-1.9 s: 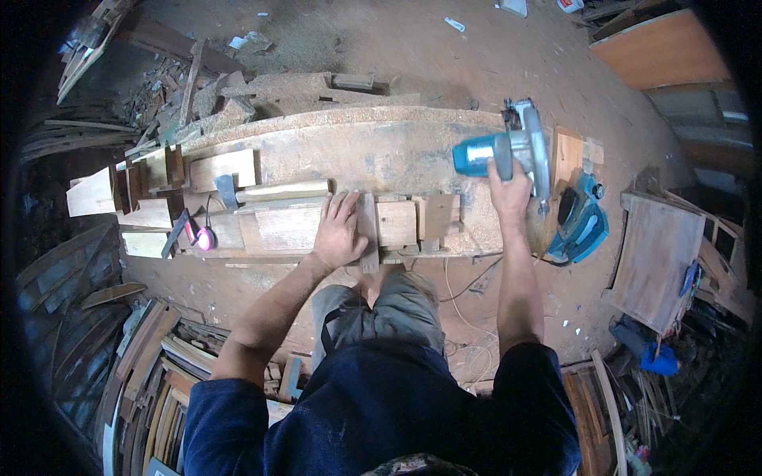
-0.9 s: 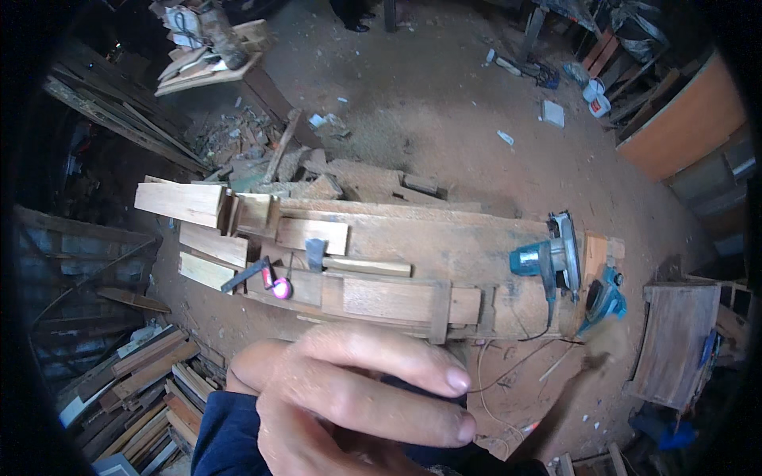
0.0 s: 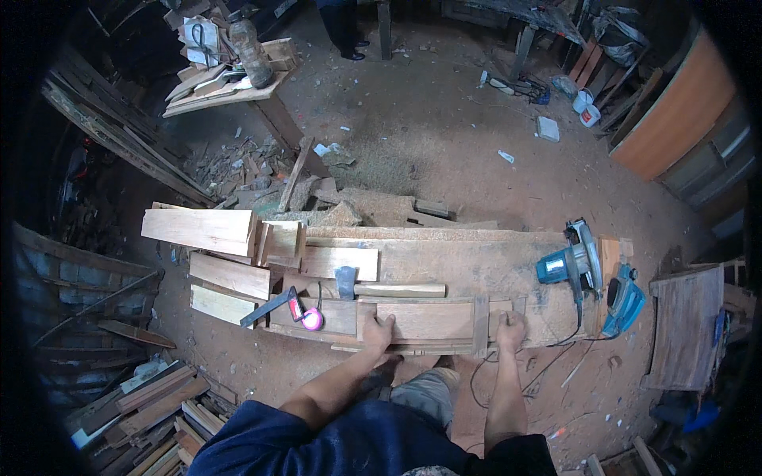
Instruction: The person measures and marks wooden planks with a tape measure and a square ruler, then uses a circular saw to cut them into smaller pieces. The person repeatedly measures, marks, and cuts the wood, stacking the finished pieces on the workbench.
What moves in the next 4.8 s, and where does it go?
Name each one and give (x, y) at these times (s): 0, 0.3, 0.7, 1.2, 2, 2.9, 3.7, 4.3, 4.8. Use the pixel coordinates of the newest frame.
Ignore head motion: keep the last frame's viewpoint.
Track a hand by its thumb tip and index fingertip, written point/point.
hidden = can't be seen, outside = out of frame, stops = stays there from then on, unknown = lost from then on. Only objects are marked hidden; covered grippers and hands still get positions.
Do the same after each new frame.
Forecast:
long brown wooden plank: (431, 320) (416, 321) (368, 321) (326, 330) (302, 364) (201, 300) (334, 387) (436, 397) (494, 346)
left hand: (389, 317)/(374, 309) (359, 311)/(351, 309) (299, 299)/(304, 301) (241, 298)/(249, 297) (253, 326)/(266, 324) (232, 307)/(232, 313) (322, 344)/(339, 339) (413, 355)/(433, 360) (466, 310)/(487, 314)
right hand: (500, 312)/(507, 313) (494, 313)/(494, 314) (441, 323)/(462, 302) (384, 357)/(386, 333) (368, 399)/(364, 366) (272, 350)/(278, 320) (389, 434)/(398, 400) (456, 432)/(467, 395) (504, 385)/(510, 349)

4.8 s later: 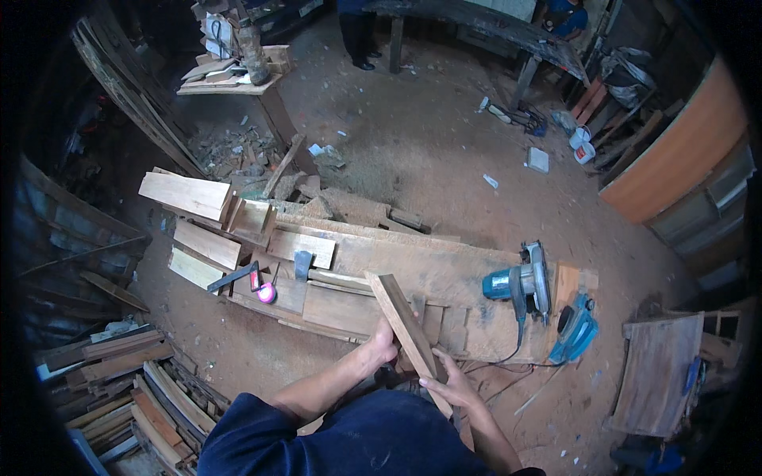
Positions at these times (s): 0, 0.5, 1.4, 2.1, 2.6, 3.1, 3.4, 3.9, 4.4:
long brown wooden plank: (408, 337) (502, 327) (603, 321) (597, 309) (597, 309) (597, 309) hidden hidden hidden
left hand: (397, 305)/(416, 313) (397, 313)/(404, 315) (355, 388)/(352, 391) (374, 385)/(369, 386) (413, 335)/(439, 338) (338, 348)/(349, 334) (308, 351)/(340, 339) (299, 416)/(316, 401) (312, 440)/(316, 433)
right hand: (420, 382)/(436, 351) (494, 379)/(509, 346) (589, 344)/(605, 333) (588, 339)/(594, 332) (442, 373)/(446, 353) (320, 378)/(311, 354) (315, 390)/(309, 367) outside outside

